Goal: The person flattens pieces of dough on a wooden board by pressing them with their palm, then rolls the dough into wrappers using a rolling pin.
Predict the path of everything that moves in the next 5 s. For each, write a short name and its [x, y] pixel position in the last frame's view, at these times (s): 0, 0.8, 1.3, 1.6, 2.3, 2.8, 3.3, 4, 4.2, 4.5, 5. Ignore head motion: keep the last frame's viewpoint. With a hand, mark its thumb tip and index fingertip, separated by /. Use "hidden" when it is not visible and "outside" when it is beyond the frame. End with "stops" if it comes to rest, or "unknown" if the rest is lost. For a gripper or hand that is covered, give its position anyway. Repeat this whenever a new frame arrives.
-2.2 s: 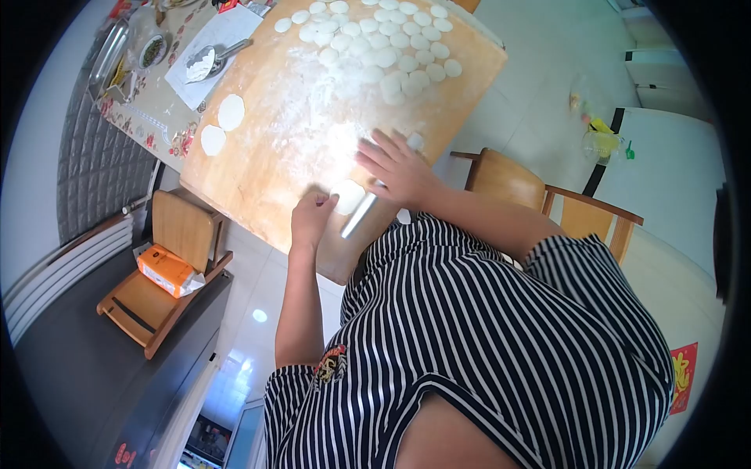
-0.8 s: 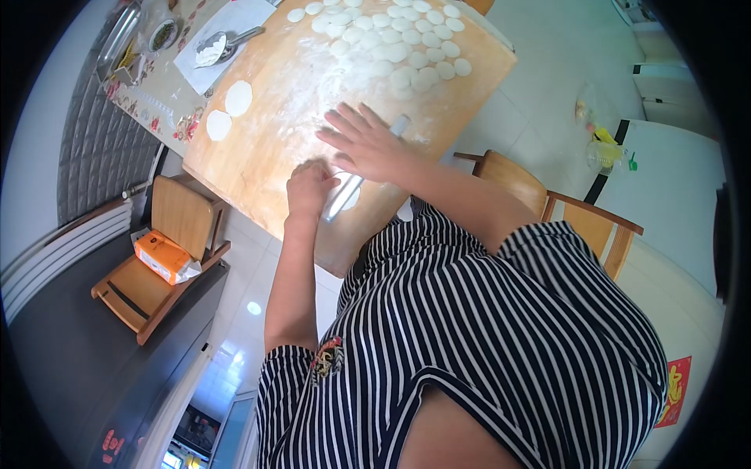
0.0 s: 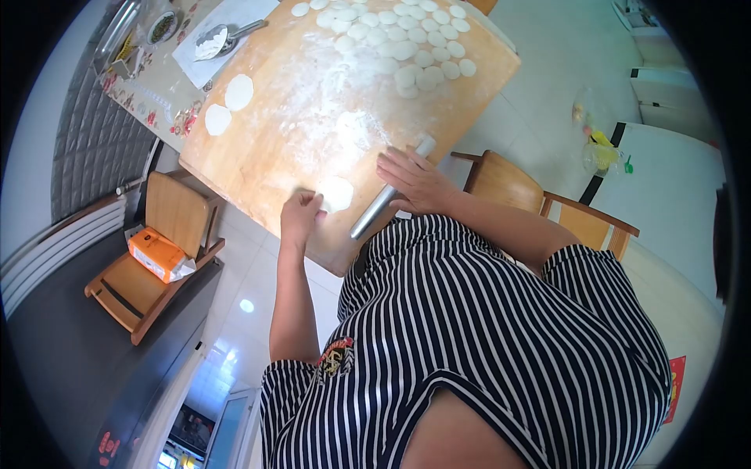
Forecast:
metal rolling pin: [393, 188] [363, 168] [377, 183] [369, 180] [389, 180] [402, 170] [402, 172] [402, 158] [389, 142] [408, 179] [404, 178]
round white dough piece: [336, 195] [331, 192] [328, 198] [330, 192] [217, 119] stops
round white dough piece: [386, 84] [386, 84] [386, 84] [386, 84] [386, 84] [398, 74] [342, 125] [383, 164] [381, 163] [384, 170] [376, 164]
left hand: [320, 194]/[316, 199] [321, 184]/[309, 190] [317, 196]/[313, 206] [321, 188]/[313, 194] [269, 113]/[270, 114] [412, 82]/[406, 66] [345, 120]/[335, 121] [379, 158]/[378, 154] [369, 147]/[371, 139] [375, 166]/[372, 161] [364, 160]/[359, 157]
right hand: [387, 198]/[374, 167] [328, 169]/[312, 137] [367, 200]/[348, 168] [350, 188]/[332, 159] [389, 190]/[373, 164] [407, 169]/[398, 156] [410, 161]/[404, 155] [396, 132]/[384, 116] [360, 123]/[348, 105] [409, 160]/[404, 133] [404, 160]/[400, 133]

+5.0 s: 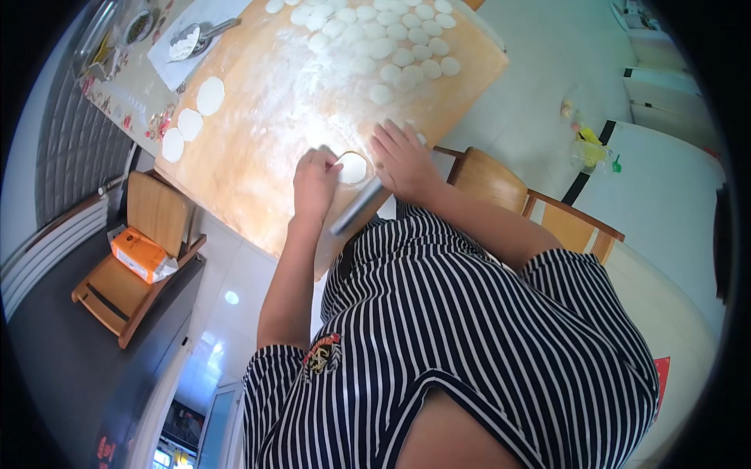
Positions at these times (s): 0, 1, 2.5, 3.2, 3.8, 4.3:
metal rolling pin: [378, 185] [356, 156] [370, 186] [356, 174] [354, 174] [365, 186]
round white dough piece: [351, 169] [346, 170] [333, 178] [331, 181] [329, 182] [321, 190]
left hand: [337, 167]/[332, 163] [331, 155]/[322, 155] [321, 179]/[316, 180] [320, 176]/[303, 179] [317, 178]/[306, 182] [309, 185]/[302, 193]
right hand: [379, 167]/[374, 139] [328, 122]/[321, 92] [370, 184]/[366, 147] [339, 162]/[332, 126] [334, 163]/[331, 125] [359, 189]/[352, 151]

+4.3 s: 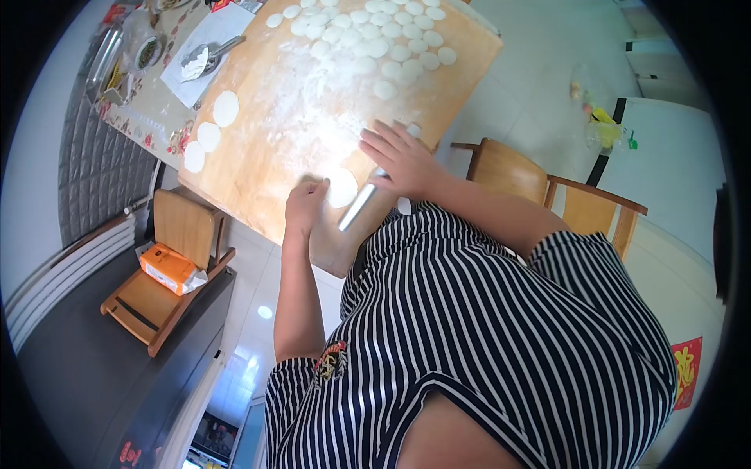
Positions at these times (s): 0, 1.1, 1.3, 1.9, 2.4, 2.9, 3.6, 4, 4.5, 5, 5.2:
metal rolling pin: [379, 177] [384, 185] [356, 168] [353, 168] [361, 179] [373, 187] [373, 182] [387, 169] [400, 172] [380, 161] [380, 168]
round white dough piece: [339, 188] [339, 193] [340, 192] [336, 193] [332, 196] [326, 200] [222, 146] [215, 145] stops
round white dough piece: [385, 89] [385, 89] [385, 89] [385, 89] [385, 89] [385, 89] [385, 89] [381, 88] [377, 128] [382, 171] [379, 171]
left hand: [326, 183]/[321, 192] [320, 188]/[319, 197] [327, 183]/[317, 188] [328, 178]/[318, 183] [319, 192]/[309, 199] [312, 203]/[311, 214] [211, 172]/[202, 177] [384, 82]/[370, 78] [375, 121]/[371, 119] [368, 156]/[368, 155] [369, 158]/[368, 154]
right hand: [373, 181]/[363, 144] [384, 196]/[373, 161] [328, 163]/[320, 130] [319, 168]/[306, 135] [343, 184]/[327, 153] [368, 203]/[349, 174] [371, 197]/[348, 172] [389, 188]/[370, 172] [403, 144]/[387, 132] [369, 122]/[354, 106] [367, 138]/[357, 113]

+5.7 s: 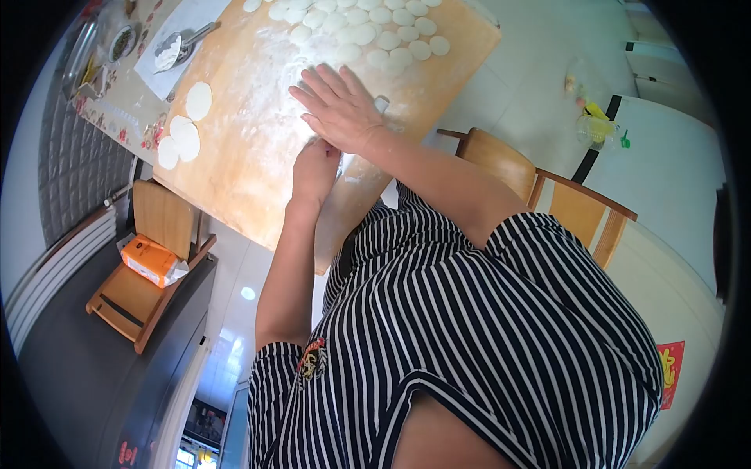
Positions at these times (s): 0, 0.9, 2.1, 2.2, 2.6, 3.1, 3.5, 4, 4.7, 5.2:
metal rolling pin: [351, 148] [377, 182] [366, 176] [351, 161] [371, 180] [363, 175] [342, 154] [346, 162] [339, 161] [339, 163]
round white dough piece: [350, 164] [346, 164] [338, 168] [336, 169] [331, 168] [327, 170] [327, 172] [324, 177] [316, 178] [315, 180]
left hand: [336, 151]/[332, 151] [330, 167]/[327, 166] [321, 172]/[318, 176] [319, 164]/[313, 168] [317, 168]/[310, 173] [314, 162]/[304, 164] [318, 159]/[303, 162] [320, 164]/[307, 172] [315, 166]/[298, 169] [309, 169]/[295, 175]
right hand: [315, 115]/[300, 88] [379, 157]/[369, 130] [365, 150]/[350, 124] [333, 130]/[316, 105] [371, 162]/[357, 136] [353, 168]/[345, 131] [299, 136]/[288, 104] [315, 149]/[307, 116] [306, 143]/[294, 111] [309, 152]/[294, 119]

